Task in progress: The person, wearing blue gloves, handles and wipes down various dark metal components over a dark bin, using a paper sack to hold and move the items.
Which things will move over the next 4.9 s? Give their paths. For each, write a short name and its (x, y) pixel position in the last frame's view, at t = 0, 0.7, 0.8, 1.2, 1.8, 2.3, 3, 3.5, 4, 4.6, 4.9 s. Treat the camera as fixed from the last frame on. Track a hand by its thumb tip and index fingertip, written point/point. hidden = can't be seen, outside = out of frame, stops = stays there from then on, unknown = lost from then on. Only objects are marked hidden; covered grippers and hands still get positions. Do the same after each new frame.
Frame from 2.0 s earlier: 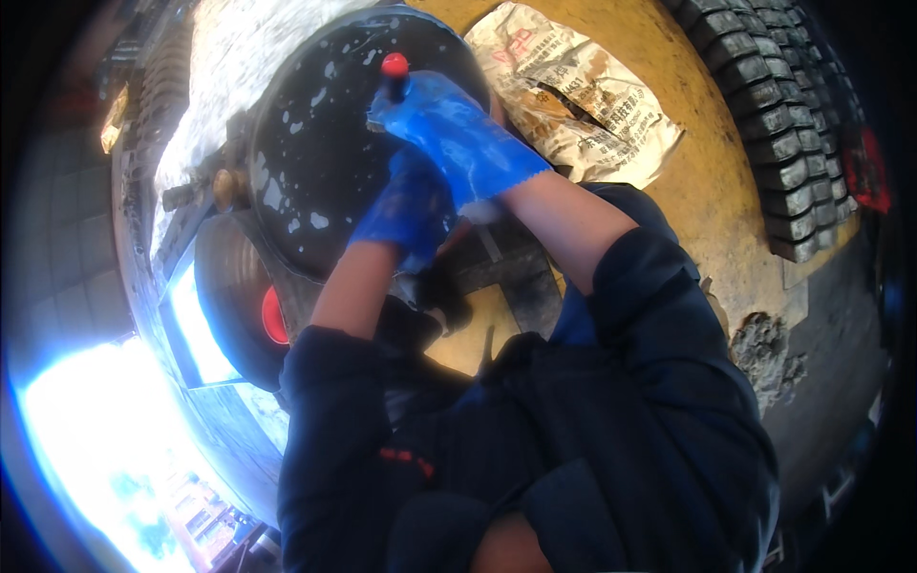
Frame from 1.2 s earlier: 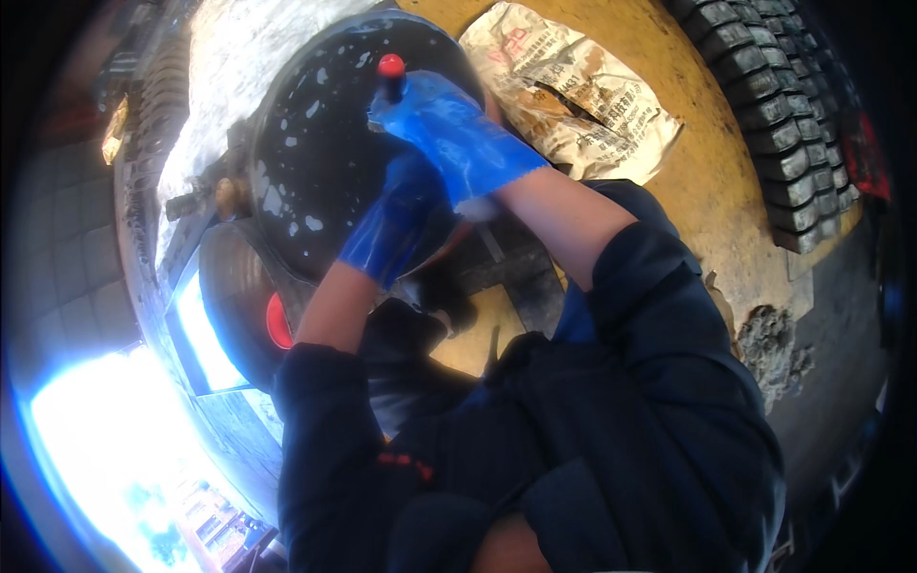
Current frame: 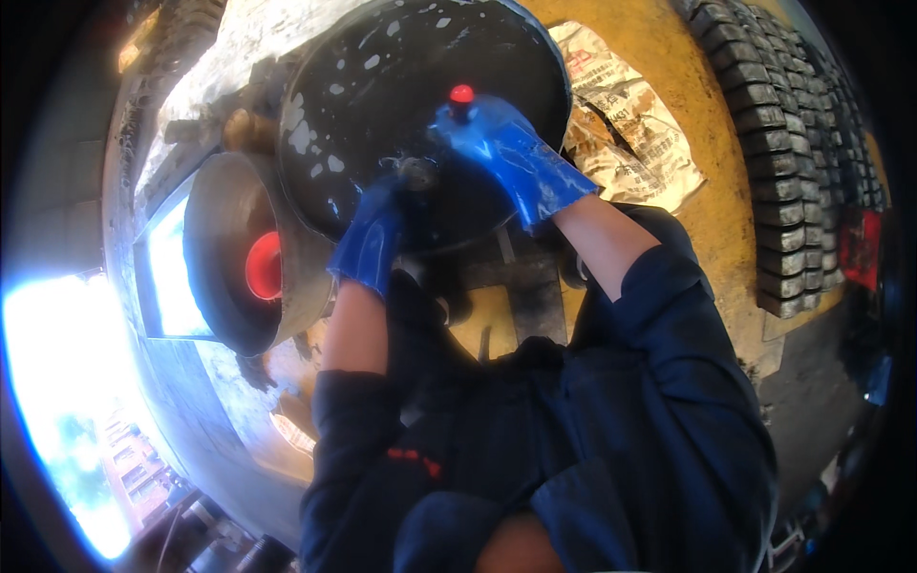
brush with red-tipped black handle: (460, 107) (437, 137) (458, 113) (477, 95) (440, 116) (427, 136) (433, 93) (418, 159) (426, 116) (498, 50) (503, 56)
dark cylindrical metal part: (417, 173) (415, 171) (410, 163) (410, 149) (391, 174) (389, 179) (332, 148) (476, 43) hidden hidden hidden
left hand: (398, 176)/(405, 174) (410, 182)/(394, 171) (411, 180)/(393, 168) (405, 159)/(396, 148) (396, 159)/(400, 144) (385, 161)/(396, 151) (356, 138)/(355, 122) (475, 41)/(477, 27) (416, 19)/(419, 10) (481, 174)/(483, 142) (467, 137)/(479, 136)
right hand: (437, 124)/(448, 124) (434, 156)/(446, 153) (445, 135)/(459, 134) (421, 120)/(424, 134) (407, 151)/(409, 151) (397, 149)/(399, 146) (443, 99)/(450, 97) (433, 167)/(423, 155) (443, 134)/(445, 132) (468, 67)/(467, 77) (483, 67)/(482, 75)

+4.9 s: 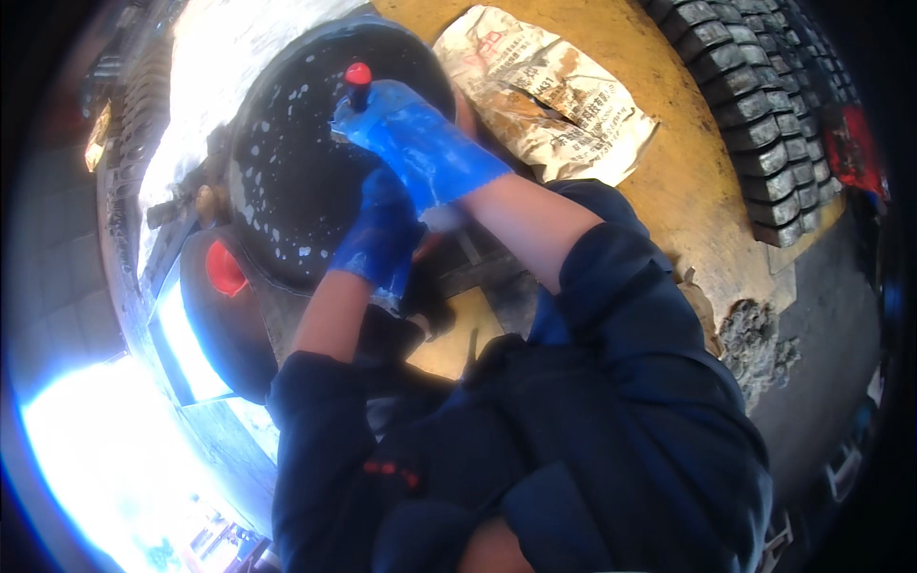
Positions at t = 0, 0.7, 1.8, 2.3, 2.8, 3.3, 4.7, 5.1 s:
brush with red-tipped black handle: (358, 89) (338, 96) (331, 146) (315, 173) (312, 185) (327, 178) (347, 160) (349, 132)
dark cylindrical metal part with holes in its end: hidden hidden hidden (324, 224) (320, 229) (338, 224) (350, 205) (335, 207)
left hand: (385, 162)/(397, 157) (404, 155)/(404, 150) (328, 226)/(325, 217) (335, 225)/(328, 210) (322, 222)/(319, 210) (337, 218)/(349, 217) (338, 216)/(348, 211) (313, 218)/(323, 209)
right hand: (338, 112)/(349, 114) (324, 115)/(334, 117) (335, 168)/(344, 158) (308, 205)/(320, 198) (297, 206)/(314, 199) (321, 193)/(330, 182) (340, 185)/(357, 173) (326, 160)/(339, 165)

